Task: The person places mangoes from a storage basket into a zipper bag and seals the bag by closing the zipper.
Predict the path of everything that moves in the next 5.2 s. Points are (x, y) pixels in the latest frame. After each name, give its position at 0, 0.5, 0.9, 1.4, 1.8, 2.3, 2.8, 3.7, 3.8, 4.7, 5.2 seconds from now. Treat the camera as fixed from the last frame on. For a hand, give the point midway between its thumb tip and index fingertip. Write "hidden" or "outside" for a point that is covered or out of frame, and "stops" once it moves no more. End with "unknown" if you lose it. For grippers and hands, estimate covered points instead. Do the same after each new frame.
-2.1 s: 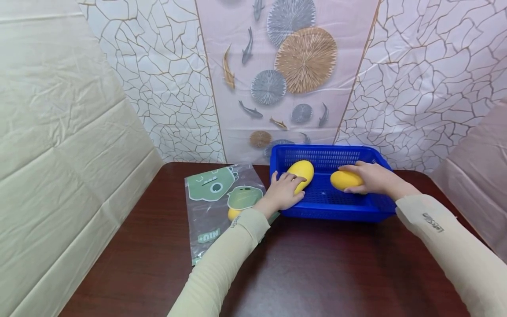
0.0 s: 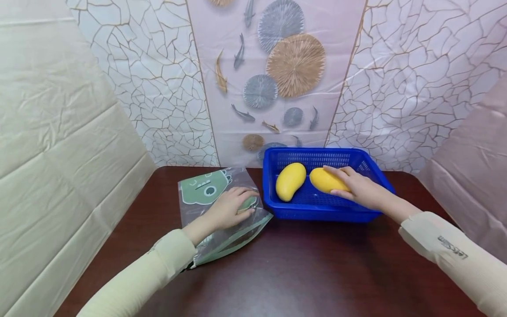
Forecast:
yellow mango: (329, 180) (328, 178) (313, 186) (295, 200) (283, 216) (267, 244) (257, 247) (247, 242) (244, 244) (242, 240) (236, 231)
left hand: (261, 201) (239, 222) (227, 245) (219, 249) (219, 247) (220, 236) (227, 228) stops
right hand: (331, 180) (336, 176) (321, 185) (300, 204) (288, 218) (273, 250) (263, 253) (253, 246) (254, 245) (255, 250) (246, 242)

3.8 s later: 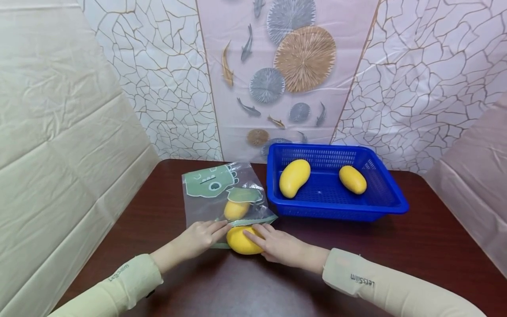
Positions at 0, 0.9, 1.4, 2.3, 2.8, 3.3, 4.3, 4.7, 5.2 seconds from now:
yellow mango: (247, 240) (246, 234) (241, 227) (232, 221) (231, 209) (239, 218) stops
left hand: (231, 226) (231, 226) (230, 224) (231, 225) (232, 223) (234, 227) (235, 225) (239, 215) (255, 201)
right hand: (257, 241) (257, 246) (249, 237) (244, 239) (241, 228) (244, 237) (275, 248) (293, 253) (308, 238)

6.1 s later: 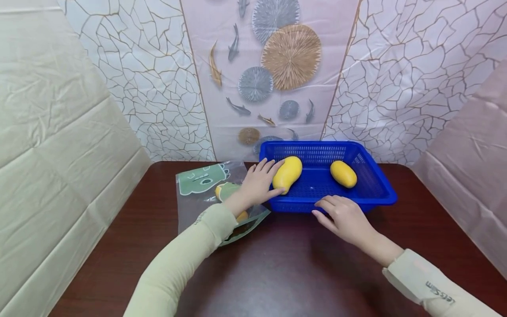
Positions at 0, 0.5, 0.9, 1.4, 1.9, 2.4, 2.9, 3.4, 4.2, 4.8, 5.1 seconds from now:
right hand: (318, 208) (323, 197) (328, 186) (332, 165) (334, 159) (337, 160) (339, 161) (332, 162) (337, 165) (333, 169) (333, 171)

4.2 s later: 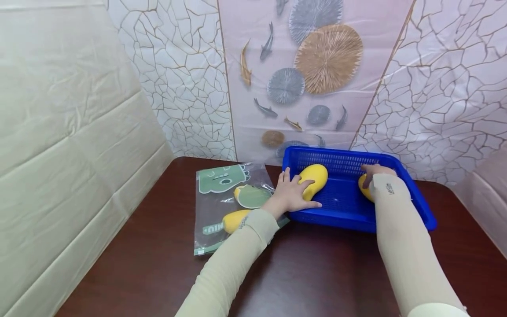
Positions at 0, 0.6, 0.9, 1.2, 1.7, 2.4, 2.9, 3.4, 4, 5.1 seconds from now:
yellow mango: (370, 187) (368, 185) (368, 183) (368, 182) (370, 179) (377, 175) (387, 170) (384, 166) (382, 161) (378, 174)
right hand: (366, 178) (361, 182) (361, 184) (361, 183) (364, 178) (368, 170) (375, 162) (373, 157) (376, 154) (372, 167)

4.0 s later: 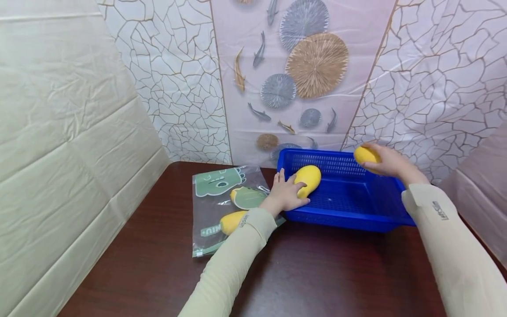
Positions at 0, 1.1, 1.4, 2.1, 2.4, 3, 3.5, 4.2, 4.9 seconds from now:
yellow mango: (371, 159) (367, 172) (364, 173) (356, 175) (356, 175) (352, 180) (345, 185) (335, 193) (325, 203)
left hand: (312, 192) (310, 190) (307, 191) (295, 193) (286, 193) (269, 205) (250, 220) (231, 244) (225, 241)
right hand: (365, 154) (362, 166) (360, 168) (355, 171) (360, 171) (357, 178) (350, 183) (339, 192) (328, 201)

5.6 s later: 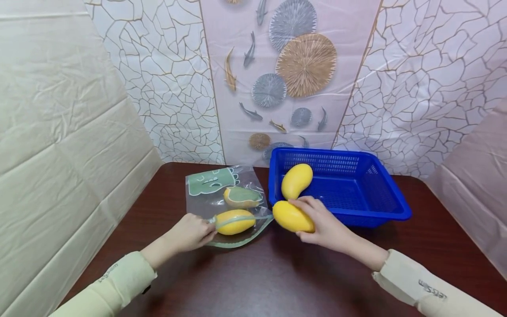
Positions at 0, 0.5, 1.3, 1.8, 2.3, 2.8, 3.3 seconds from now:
yellow mango: (293, 217) (268, 235) (252, 242) (245, 242) (232, 235) (229, 234) (227, 226)
right hand: (298, 216) (271, 234) (253, 245) (252, 246) (242, 238) (236, 244) (234, 237)

